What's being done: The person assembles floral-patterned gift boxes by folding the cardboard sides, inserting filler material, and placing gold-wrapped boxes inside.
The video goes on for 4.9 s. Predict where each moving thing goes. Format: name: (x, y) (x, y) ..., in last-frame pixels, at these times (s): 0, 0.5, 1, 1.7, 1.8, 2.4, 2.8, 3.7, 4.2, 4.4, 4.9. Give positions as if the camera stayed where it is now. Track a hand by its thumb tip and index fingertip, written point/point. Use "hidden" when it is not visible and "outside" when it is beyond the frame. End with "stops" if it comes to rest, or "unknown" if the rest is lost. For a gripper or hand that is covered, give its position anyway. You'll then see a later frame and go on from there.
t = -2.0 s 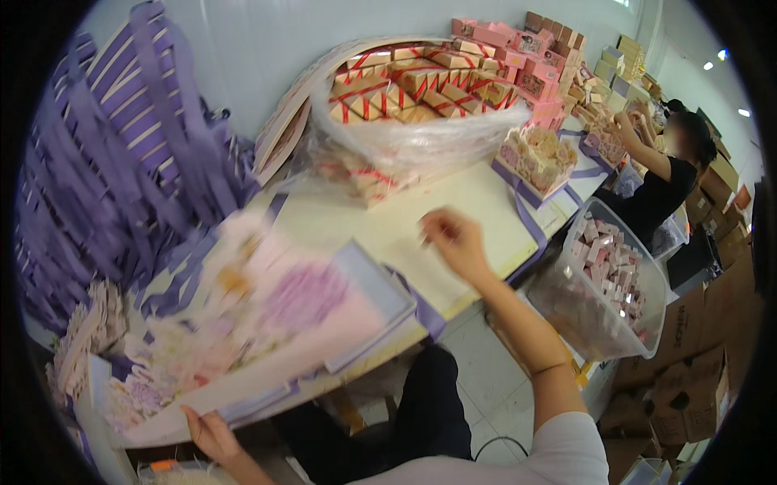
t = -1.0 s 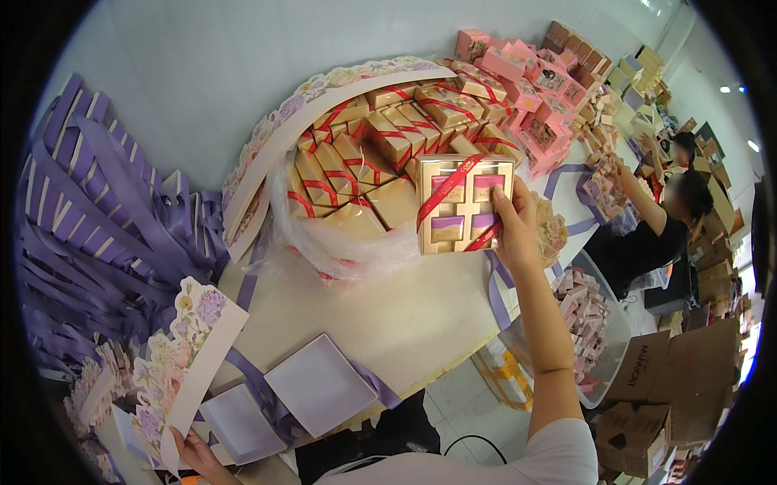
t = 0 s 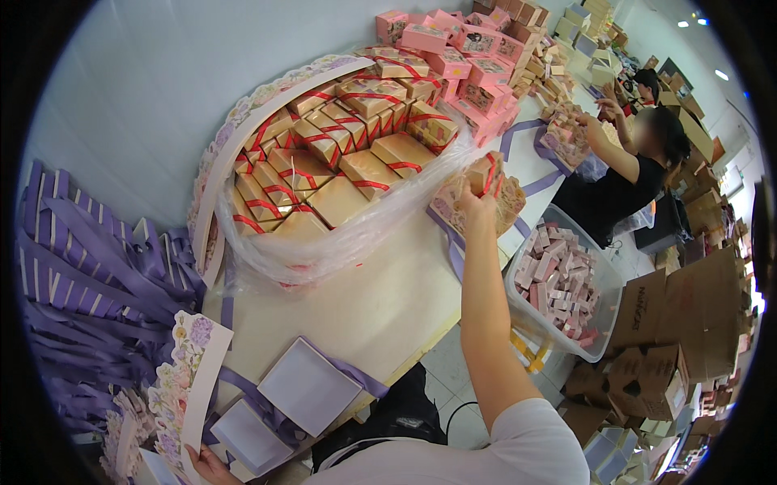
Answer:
floral cardboard strip: (188, 394) (186, 399) (178, 403) (189, 429) (189, 425) (194, 427) (200, 386) (232, 453) (227, 444) (230, 439) (288, 435)
floral cardboard strip: (188, 394) (186, 399) (178, 403) (189, 429) (189, 425) (194, 427) (200, 386) (232, 453) (227, 444) (230, 439) (288, 435)
gold box with red ribbon: (483, 176) (464, 183) (463, 187) (453, 186) (455, 182) (452, 184) (457, 196) (457, 196) hidden hidden hidden
left hand: (191, 447)/(187, 439) (186, 454)/(186, 442) (184, 460)/(185, 450) (194, 484)/(192, 474) (195, 481)/(189, 471) (202, 481)/(201, 472) (204, 454)/(198, 442) (245, 461)/(231, 449) (256, 455)/(239, 441) (262, 445)/(248, 435) (240, 452)/(242, 436)
right hand: (487, 186)/(482, 179) (475, 178)/(466, 174) (481, 182)/(475, 190) (446, 200)/(463, 170) (445, 194)/(463, 166) (451, 193)/(464, 169) (418, 281)/(419, 272) (266, 428)/(250, 425) (290, 416)/(281, 401) (290, 425)/(281, 397) (293, 380)/(283, 375)

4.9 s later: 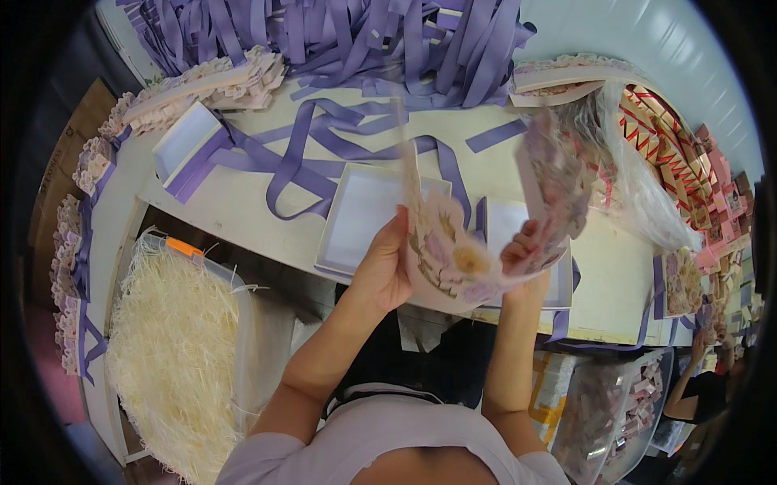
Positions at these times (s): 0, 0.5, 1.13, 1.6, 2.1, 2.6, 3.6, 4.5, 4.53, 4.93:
floral cardboard strip: (467, 269) (463, 201) (419, 164) (417, 169) (504, 220) (542, 215) (346, 145) (323, 139) stops
floral cardboard strip: (467, 269) (463, 201) (419, 164) (417, 169) (504, 220) (542, 215) (346, 145) (323, 139) stops
left hand: (394, 209)/(427, 201) (376, 183)/(403, 172) (414, 185)/(425, 187) (313, 161)/(333, 140) (477, 211)/(471, 225) (438, 228)/(438, 231) (268, 120)/(285, 115) (266, 149)/(259, 116) (266, 148)/(259, 115) (266, 155)/(257, 126)
right hand: (549, 230)/(544, 217) (564, 179)/(564, 182) (455, 197)/(466, 185) (573, 207)/(549, 174) (540, 197)/(514, 188) (547, 235)/(509, 189) (354, 117)/(365, 89) (378, 139)/(356, 113) (378, 140)/(356, 114) (373, 144)/(358, 114)

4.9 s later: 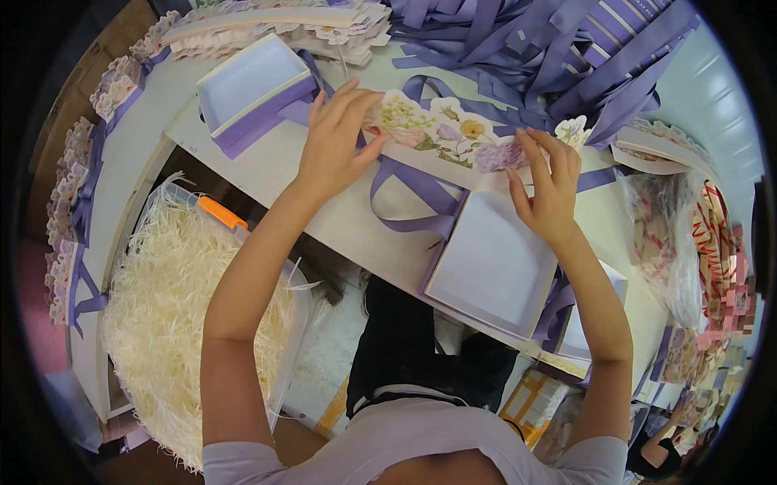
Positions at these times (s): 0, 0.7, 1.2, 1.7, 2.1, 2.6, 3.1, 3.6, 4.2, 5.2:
floral cardboard strip: (467, 148) (471, 152) (469, 156) (468, 157) (469, 160) (474, 166) (476, 169) (478, 168) (479, 156) (394, 166)
floral cardboard strip: (467, 148) (471, 151) (468, 155) (468, 156) (469, 160) (474, 166) (476, 168) (478, 167) (483, 156) (415, 159)
left hand: (379, 134)/(381, 95) (450, 116)/(455, 100) (444, 120)/(450, 101) (440, 119)/(445, 105) (434, 121)/(439, 105) (440, 127)/(444, 114) (448, 142)/(455, 121) (438, 140)/(438, 104) (340, 80)/(334, 62) (382, 202)/(337, 110)
right hand: (519, 172)/(523, 137) (523, 175)/(523, 143) (524, 177)/(522, 145) (522, 157)/(520, 134) (460, 121)/(452, 126) (465, 128)/(449, 133) (468, 129)/(454, 138) (472, 132)/(468, 135) (590, 152)/(603, 153) (365, 222)/(370, 133)

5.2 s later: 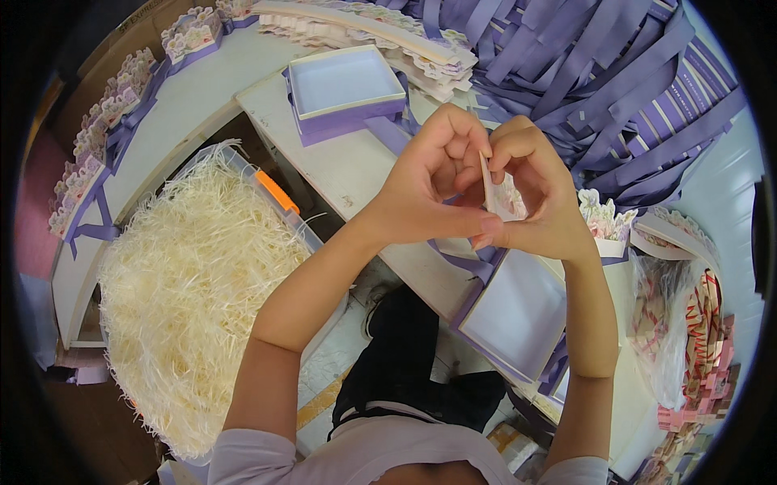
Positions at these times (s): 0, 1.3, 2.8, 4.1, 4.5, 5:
floral cardboard strip: (510, 200) (742, 296) (598, 312) (667, 400) (669, 381) (642, 368)
floral cardboard strip: (510, 200) (533, 170) (546, 206) stops
left hand: (496, 223)/(482, 146) (396, 87)/(379, 64) (506, 297)/(491, 272) (659, 324)/(666, 312) (661, 340)/(667, 332) (645, 279)/(645, 254)

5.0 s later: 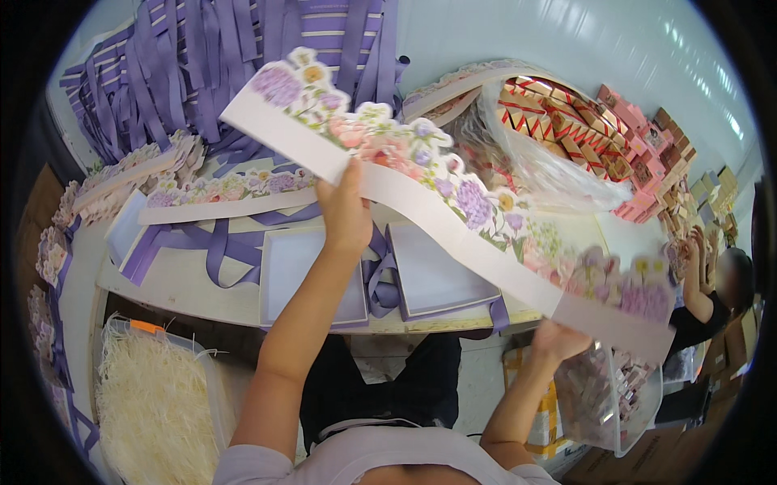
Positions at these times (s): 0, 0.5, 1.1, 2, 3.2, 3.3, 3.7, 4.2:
floral cardboard strip: (461, 216) (445, 247) (490, 315) (513, 264) (487, 286) (493, 280) (503, 279) (503, 288)
left hand: (355, 159)/(346, 143) (322, 222)/(351, 211) (416, 274)/(426, 274) (412, 247)/(396, 201) (408, 243)/(405, 212) (407, 243)/(406, 211) (404, 242)/(403, 206) (410, 241)/(412, 202)
right hand: (607, 309)/(603, 277) (582, 239)/(578, 230) (505, 199)/(499, 201) (513, 137)/(506, 142) (482, 192)/(480, 188) (467, 188)/(466, 164) (513, 213)/(500, 189) (521, 241)/(511, 239)

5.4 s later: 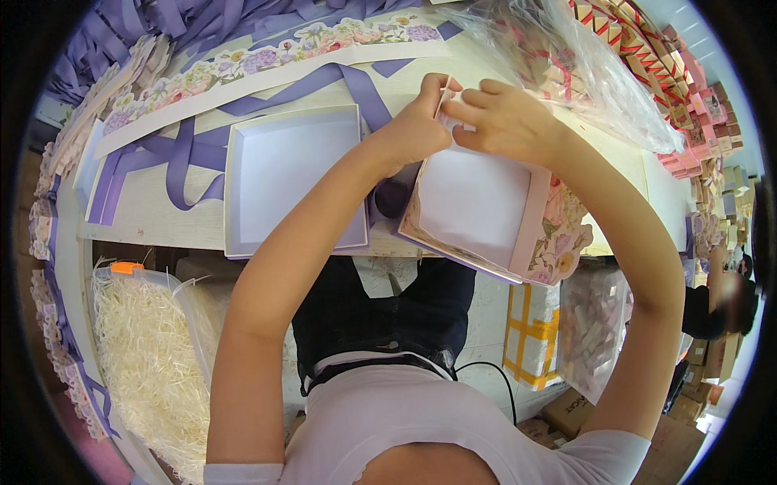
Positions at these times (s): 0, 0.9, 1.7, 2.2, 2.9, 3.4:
floral cardboard strip: (546, 224) (549, 233) (539, 244) (541, 247) (558, 154) (530, 176)
open purple gift box with ribbon: (474, 204) (482, 198) (467, 206) (470, 211) (493, 191) (515, 192)
left hand: (437, 139)/(456, 89) (446, 141)/(466, 96) (458, 68)/(464, 99) (461, 77)/(467, 104) (459, 76)/(467, 70) (500, 136)/(507, 95)
right hand: (480, 132)/(473, 130) (498, 116)/(483, 94) (466, 153)/(445, 127) (458, 151)/(449, 137) (507, 221)/(492, 202) (525, 237)/(502, 213)

